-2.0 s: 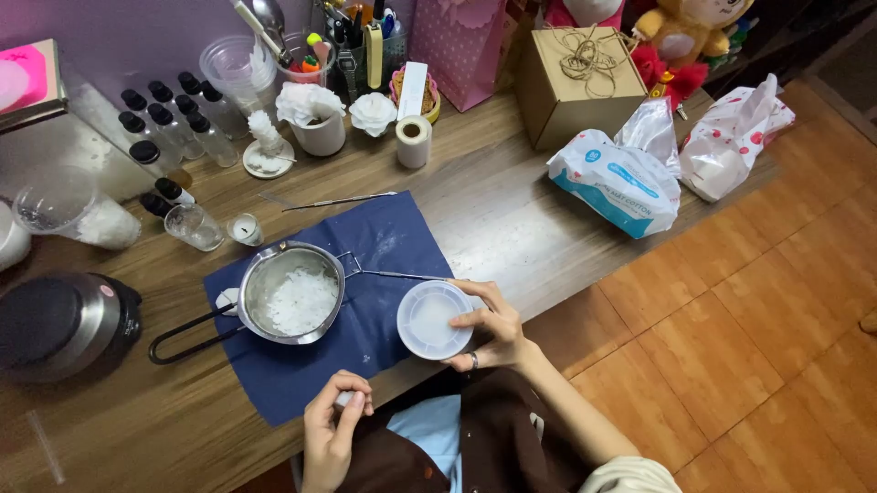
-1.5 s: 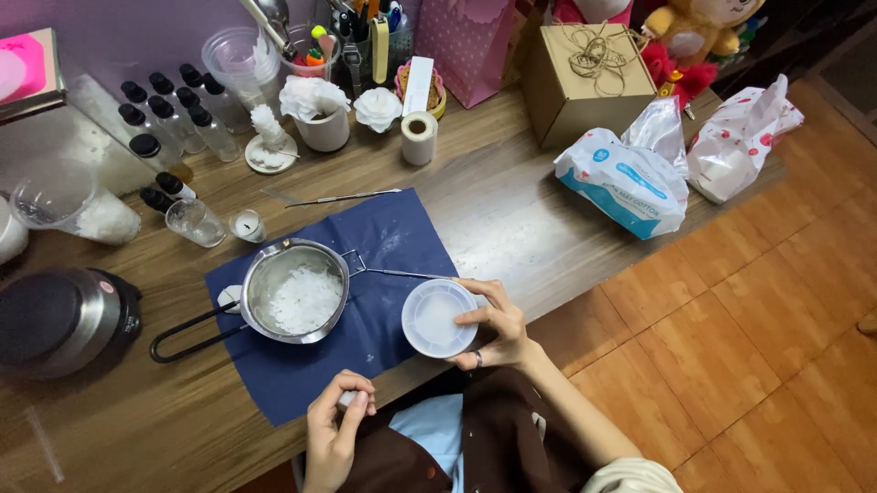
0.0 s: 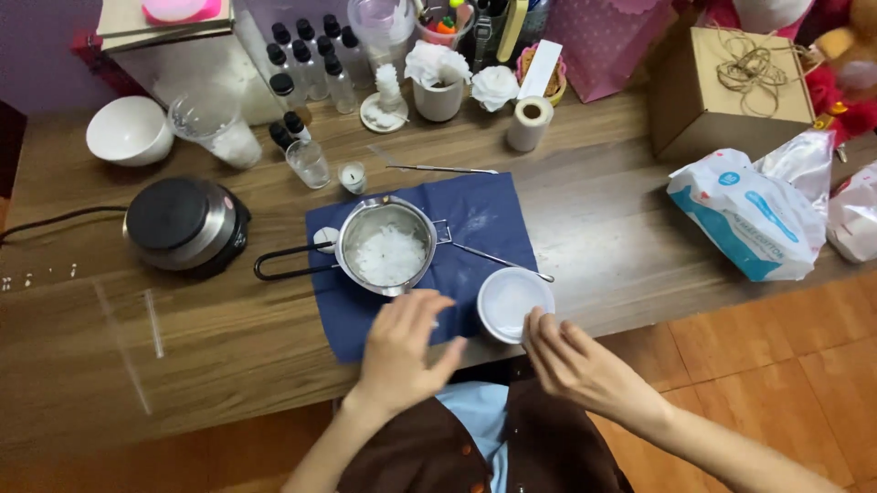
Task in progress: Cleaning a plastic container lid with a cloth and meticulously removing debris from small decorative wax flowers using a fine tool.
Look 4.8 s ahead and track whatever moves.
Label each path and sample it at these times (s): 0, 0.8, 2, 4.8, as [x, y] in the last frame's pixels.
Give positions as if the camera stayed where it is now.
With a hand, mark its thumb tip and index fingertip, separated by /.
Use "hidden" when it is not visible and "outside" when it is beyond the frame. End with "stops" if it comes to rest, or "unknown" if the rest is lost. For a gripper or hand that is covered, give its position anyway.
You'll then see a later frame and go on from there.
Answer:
translucent round plastic lid: [515, 304] [513, 302] [537, 248] [537, 248]
clear plastic jar with brown contents: [507, 318] [499, 322] [504, 349] hidden
left hand: [461, 339]/[451, 305] [527, 352]/[485, 293] [505, 361]/[467, 308] [452, 330]/[461, 319]
right hand: [548, 346]/[528, 315] [534, 340]/[538, 330] [533, 420]/[519, 351] unknown

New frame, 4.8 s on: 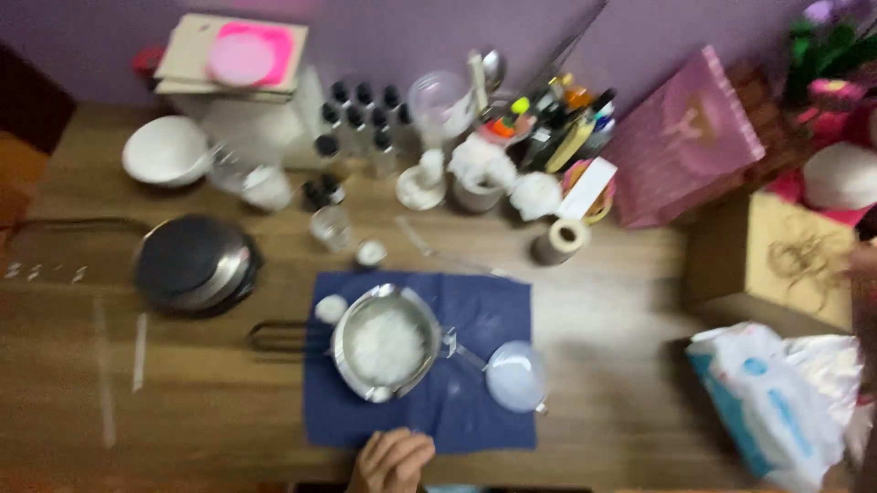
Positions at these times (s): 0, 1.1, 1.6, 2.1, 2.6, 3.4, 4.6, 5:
translucent round plastic lid: [517, 377] [420, 349] [392, 363] [464, 380] [454, 385] [454, 385] [454, 385] [454, 419]
small white wax flower: hidden hidden hidden [327, 429] [324, 427] [321, 423] [352, 467] [352, 467]
left hand: [418, 460]/[428, 446] [388, 373]/[354, 336] [357, 370]/[347, 379] [341, 418]/[338, 410] [360, 396]/[349, 384] [332, 423]/[323, 391] [410, 471]/[415, 444] [461, 439]/[439, 377]

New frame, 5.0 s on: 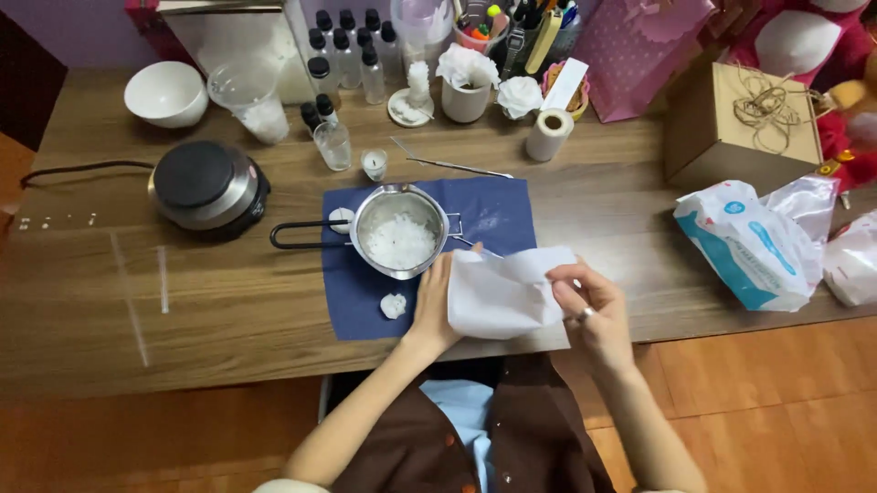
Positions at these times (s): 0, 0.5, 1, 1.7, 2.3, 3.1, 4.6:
translucent round plastic lid: [482, 284] [486, 309] [441, 328] [413, 317] [394, 310] [382, 318] [394, 327]
white cloth wipe: [504, 292] [458, 357] [435, 359] [382, 318] [368, 352] [367, 339] [447, 298]
left hand: [488, 307]/[469, 249] [492, 356]/[453, 307] [421, 385]/[404, 285] [352, 332]/[377, 273] [345, 332]/[373, 271] [336, 340]/[367, 275] [380, 309]/[382, 321]
right hand: [560, 288]/[557, 281] [457, 411]/[473, 377] [464, 411]/[445, 378] [381, 393]/[382, 319] [381, 358]/[362, 341] [386, 334]/[365, 324] [459, 329]/[446, 300]

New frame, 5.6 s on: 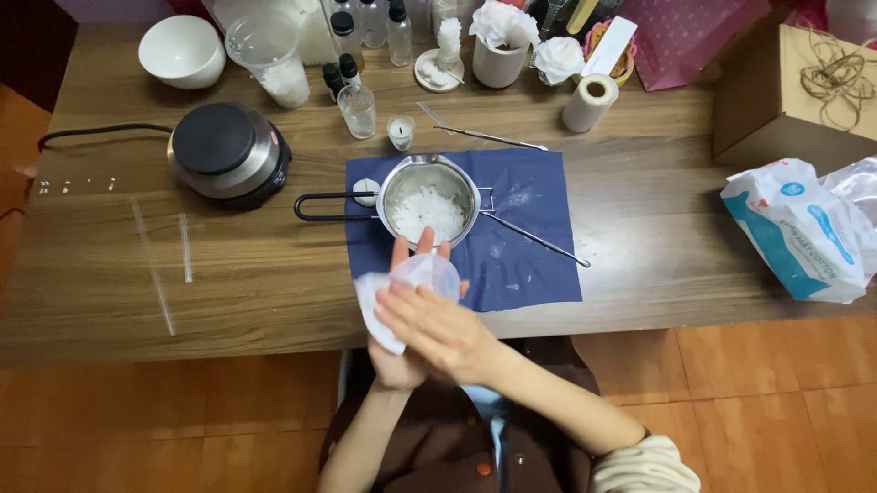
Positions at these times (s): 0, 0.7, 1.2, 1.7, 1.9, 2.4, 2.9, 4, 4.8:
translucent round plastic lid: [426, 285] [435, 280] [397, 287] [435, 277] [419, 314] [409, 285] [414, 299] [425, 297] [357, 267]
white cloth wipe: [380, 310] [377, 289] [400, 323] [413, 312] [428, 281] [453, 275] [432, 276] [437, 280] [565, 267]
left hand: [365, 299]/[399, 250] [364, 294]/[397, 248] [326, 291]/[372, 234] [399, 342]/[440, 310] [373, 312]/[414, 263] [383, 320]/[373, 268] [374, 288]/[377, 245] [401, 279]/[403, 276] [325, 272]/[320, 277]
right hand: [426, 330]/[381, 298] [421, 314]/[373, 290] [442, 353]/[397, 327] [421, 352]/[405, 318] [451, 314]/[414, 273] [447, 301]/[449, 273] [439, 294]/[432, 274] [449, 287]/[437, 270] [576, 245]/[565, 237]

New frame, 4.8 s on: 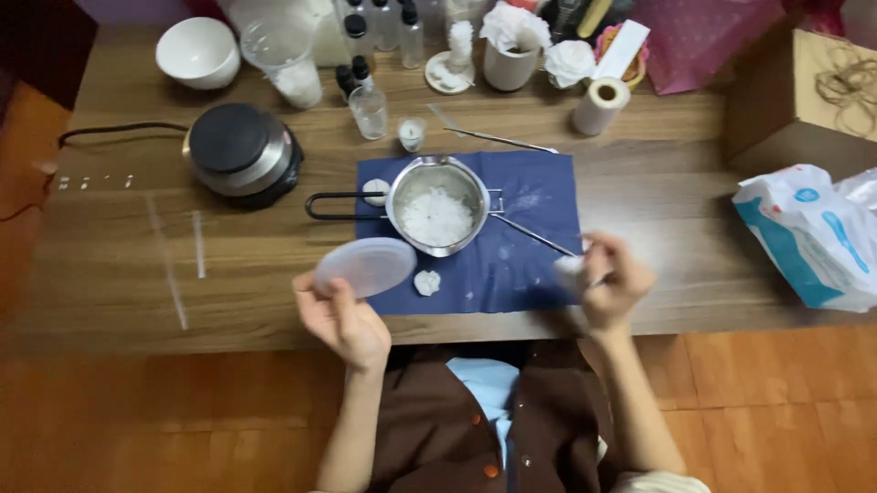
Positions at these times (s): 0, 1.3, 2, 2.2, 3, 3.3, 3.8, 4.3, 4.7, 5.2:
translucent round plastic lid: [364, 267] [509, 409] [472, 365] [482, 355] [484, 356] [486, 357] [476, 350] [518, 313] [551, 207] [532, 201]
left hand: [333, 272]/[327, 277] [425, 390]/[393, 317] [441, 337]/[455, 329] [388, 322]/[407, 310] [390, 343]/[420, 313] [358, 371]/[376, 358] [460, 339]/[452, 346] [327, 323]/[336, 326] [356, 253]/[344, 219] [375, 224]/[368, 187]
right hand: [583, 248]/[573, 241] [552, 482]/[583, 369] [452, 426]/[508, 363] [461, 416]/[520, 347] [462, 397]/[520, 359] [464, 407]/[528, 356] [464, 392]/[505, 355] [497, 357]/[560, 302] [535, 230]/[567, 181] [504, 233]/[519, 170]

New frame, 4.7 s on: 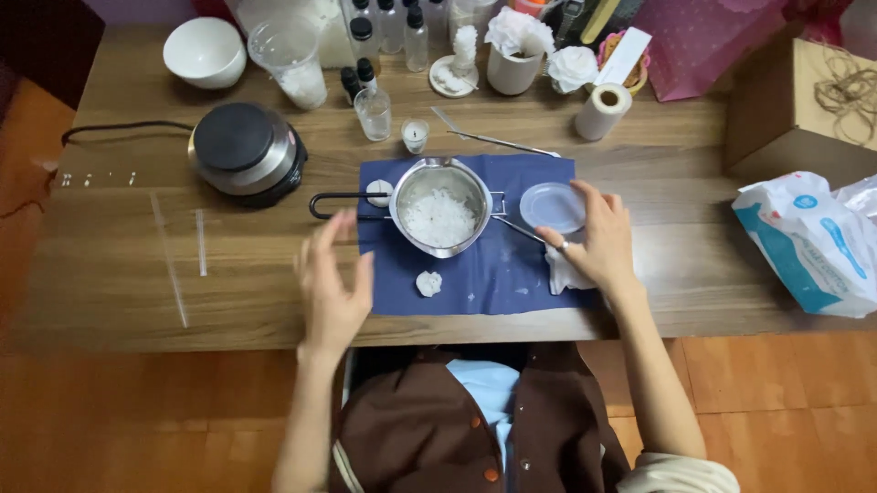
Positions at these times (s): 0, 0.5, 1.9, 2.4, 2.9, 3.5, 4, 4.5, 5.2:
translucent round plastic lid: [554, 210] [534, 203] [536, 203] [536, 203] [536, 203] [536, 203] [536, 203] [537, 199] [458, 198]
steel melting pot with black handle: [441, 207] [441, 207] [441, 207] [441, 207] [441, 207] [430, 217] [370, 219] [200, 138] [194, 135]
left hand: [360, 253]/[348, 218] [377, 225]/[372, 188] [296, 185]/[185, 147] [286, 191]/[213, 136] [291, 185]/[228, 128] [306, 214]/[352, 229] [302, 263]/[318, 280] [171, 208]/[197, 211] [85, 186]/[173, 205]
right hand: [537, 232]/[570, 183] [507, 234]/[522, 172] [420, 274]/[405, 159] [419, 270]/[407, 159] [420, 275]/[408, 160] [430, 286]/[403, 178] [493, 232]/[482, 135] [541, 225]/[520, 157] [469, 224]/[441, 168]

